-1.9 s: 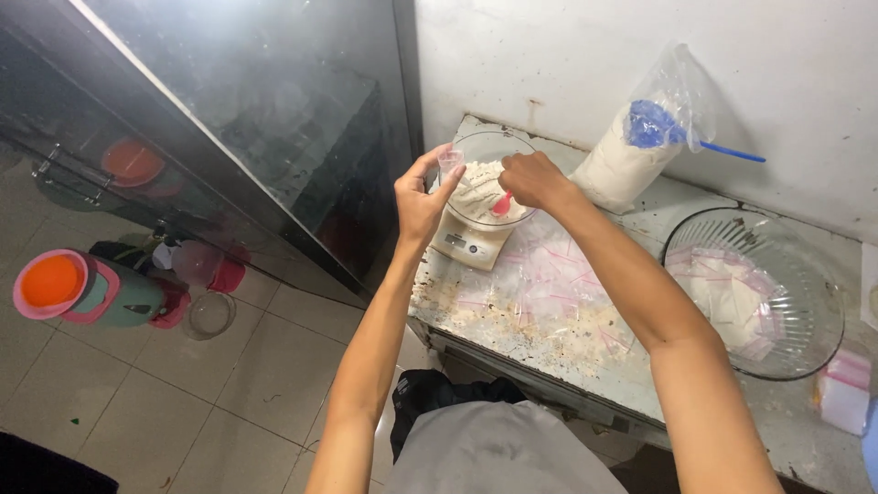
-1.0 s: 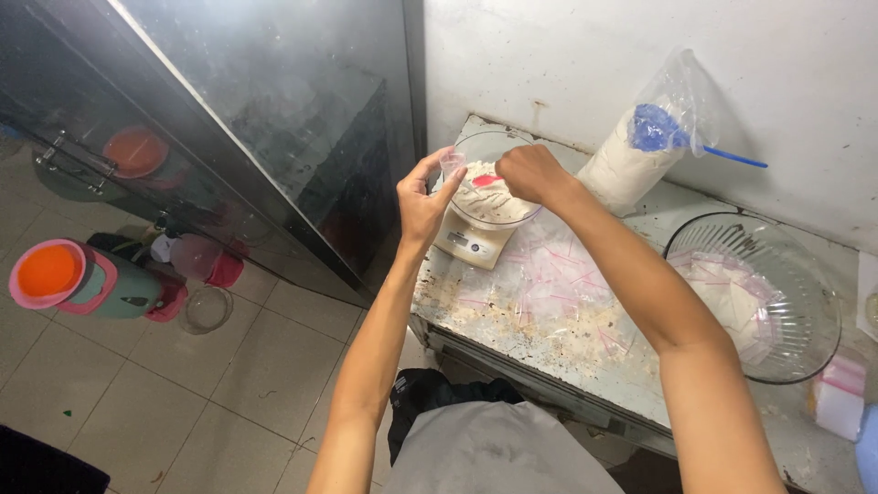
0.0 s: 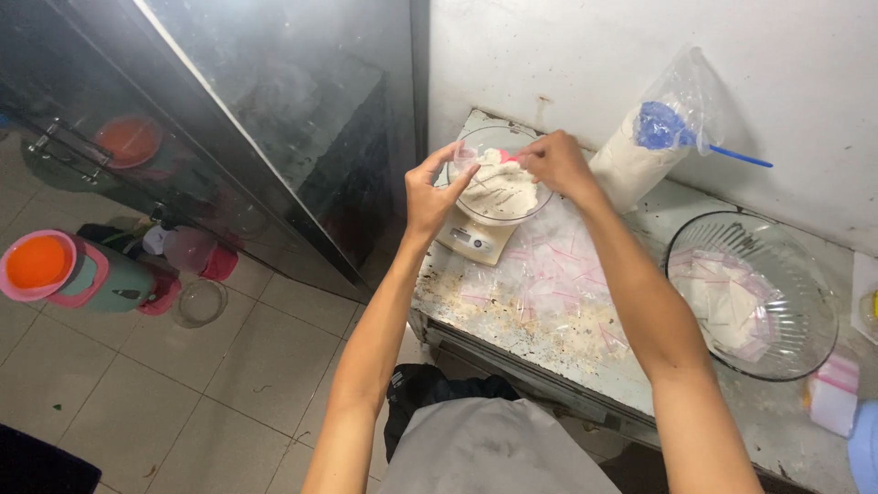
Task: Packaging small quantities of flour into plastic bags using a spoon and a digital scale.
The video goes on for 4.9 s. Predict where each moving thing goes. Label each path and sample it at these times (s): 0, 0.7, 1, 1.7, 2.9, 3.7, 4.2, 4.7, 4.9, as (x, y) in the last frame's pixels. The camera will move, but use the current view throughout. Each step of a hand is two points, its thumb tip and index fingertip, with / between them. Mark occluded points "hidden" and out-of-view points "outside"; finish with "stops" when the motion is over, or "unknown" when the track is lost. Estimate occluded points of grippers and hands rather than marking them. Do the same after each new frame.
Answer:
small pink plastic spoon: (510, 156) (530, 157) (513, 152) (492, 172) (539, 144) (532, 194) stops
small clear zip bag: (464, 159) (499, 170) (493, 170) (456, 144) (500, 160) (489, 162) (511, 171) (529, 169) (539, 175)
left hand: (477, 168)/(462, 138) (516, 176)/(506, 149) (511, 174)/(498, 147) (468, 145)/(460, 123) (515, 171)/(502, 144) (503, 171)/(487, 144) (523, 178)/(507, 149) (538, 176)/(527, 144) (544, 180)/(544, 164)
right hand: (524, 162)/(517, 155) (546, 156)/(537, 155) (534, 147)/(528, 157) (508, 176)/(506, 172) (559, 142)/(553, 149) (549, 185)/(546, 189) (531, 167)/(533, 149) (555, 157)/(546, 157) (561, 156)/(554, 156)

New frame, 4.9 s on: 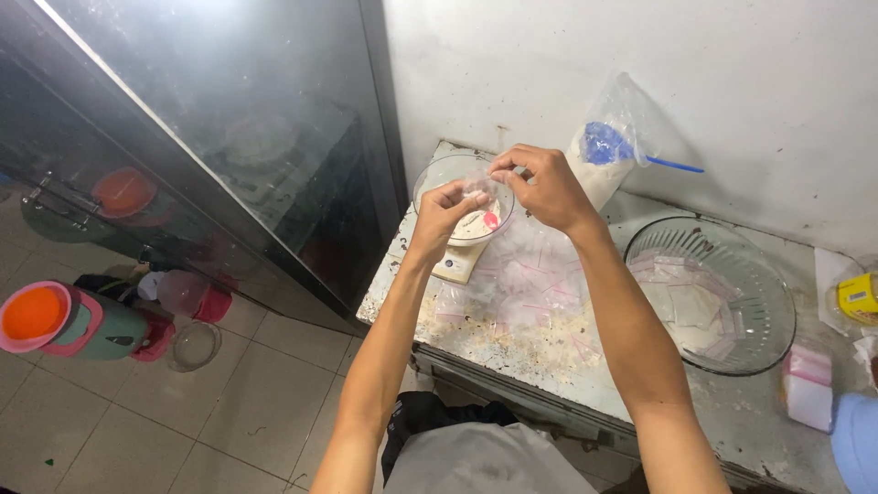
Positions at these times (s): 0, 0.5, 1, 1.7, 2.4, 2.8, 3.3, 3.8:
small clear zip bag: (480, 192) (508, 193) (517, 192) (524, 209) (544, 223) (567, 223) (604, 221) (612, 223)
left hand: (487, 197)/(486, 183) (497, 176)/(500, 169) (511, 176)/(514, 171) (519, 216)/(527, 209) (528, 241)/(540, 236) (560, 241)/(571, 242) (599, 234)/(603, 232) (617, 238)/(616, 233)
right hand: (496, 173)/(490, 174) (520, 175)/(514, 172) (525, 180)/(526, 175) (543, 187)/(543, 188) (537, 241)/(535, 242) (572, 239)/(567, 244) (610, 225)/(604, 230) (626, 224)/(622, 229)

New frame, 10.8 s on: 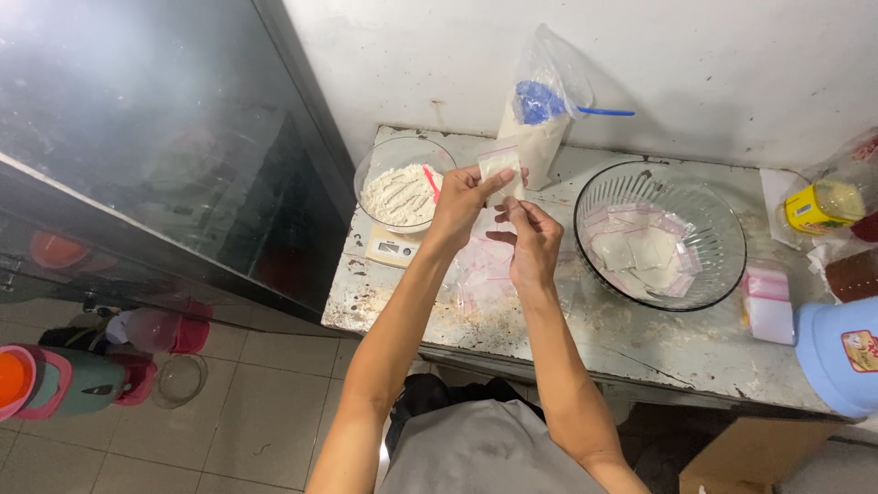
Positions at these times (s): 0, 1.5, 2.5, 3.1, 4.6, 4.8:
small clear zip bag: (501, 173) (514, 192) (530, 192) (557, 194) (558, 202) (561, 205)
left hand: (518, 172)/(519, 167) (500, 184)/(513, 183) (523, 178)/(540, 181) (540, 178)/(554, 186) (553, 169)/(580, 185) (560, 171)/(587, 186)
right hand: (509, 200)/(502, 204) (517, 178)/(511, 177) (549, 190)/(548, 177) (541, 204)/(567, 185) (574, 222)/(557, 231) (581, 225)/(561, 234)

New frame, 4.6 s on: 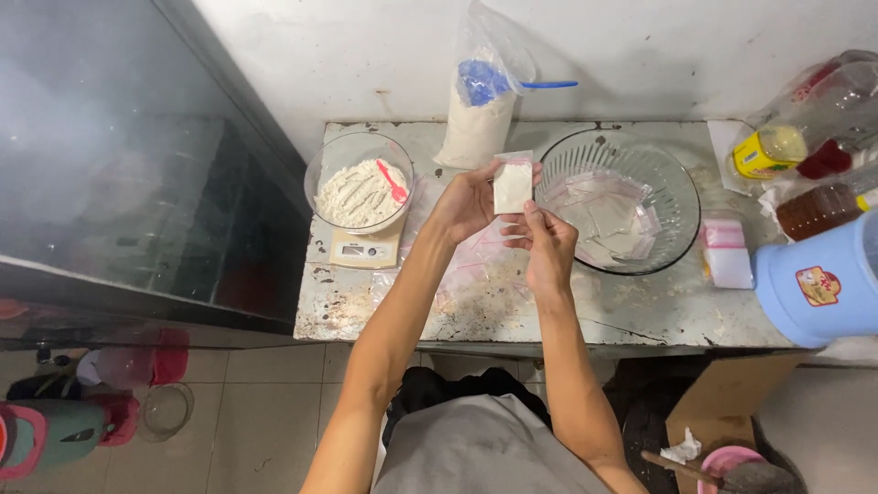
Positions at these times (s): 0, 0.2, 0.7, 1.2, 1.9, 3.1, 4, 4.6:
small clear zip bag: (513, 184) (516, 186) (522, 194) (594, 207) (577, 220) stops
small clear zip bag: hidden hidden hidden hidden hidden (445, 237) (459, 220) (449, 204)
left hand: (500, 153)/(529, 165) (507, 154)/(536, 166) (513, 156)/(538, 171) (471, 172)/(494, 176) (440, 198)/(462, 195) (433, 255)/(438, 237) (447, 218)/(435, 185) (438, 194)/(427, 186)
right hand: (529, 203)/(514, 214) (536, 205)/(518, 216) (539, 190)/(523, 205) (599, 193)/(603, 195) (665, 217)/(671, 220) (460, 233)/(457, 232) (463, 206)/(462, 206) (467, 208)/(470, 207)

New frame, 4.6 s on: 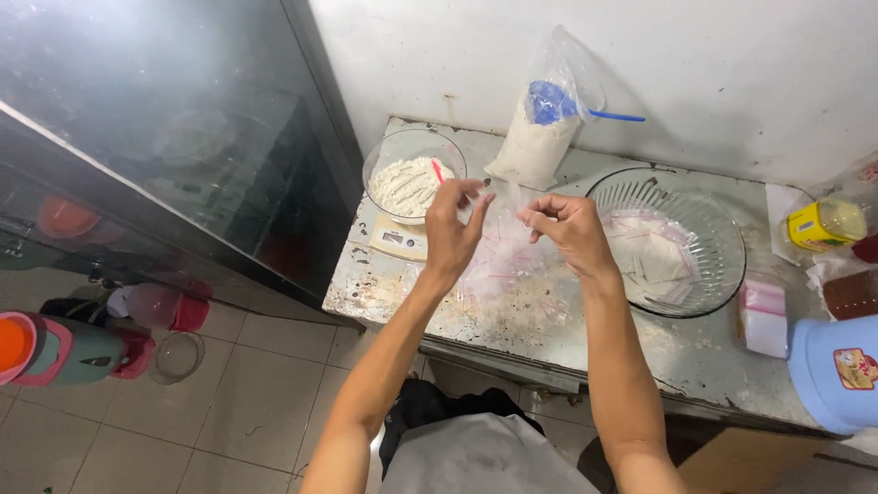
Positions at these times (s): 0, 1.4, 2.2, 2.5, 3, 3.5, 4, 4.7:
small pink plastic spoon: (438, 170) (438, 170) (438, 170) (438, 170) (438, 170) (438, 170) (438, 170) (448, 193)
small clear zip bag: (505, 209) (468, 202) (428, 179) (433, 181) (449, 197) (439, 192) (402, 175) (368, 182)
left hand: (496, 197)/(487, 188) (468, 195)/(465, 186) (425, 191)/(417, 193) (435, 191)/(429, 194) (459, 204)/(451, 170) (450, 197)/(441, 176) (419, 177)/(403, 160) (388, 183)/(371, 165)
right hand: (521, 216)/(524, 215) (474, 202)/(470, 186) (443, 173)/(440, 168) (447, 181)/(434, 181) (457, 189)/(447, 184) (447, 186)/(446, 182) (444, 149)/(435, 151) (438, 166)/(443, 163)

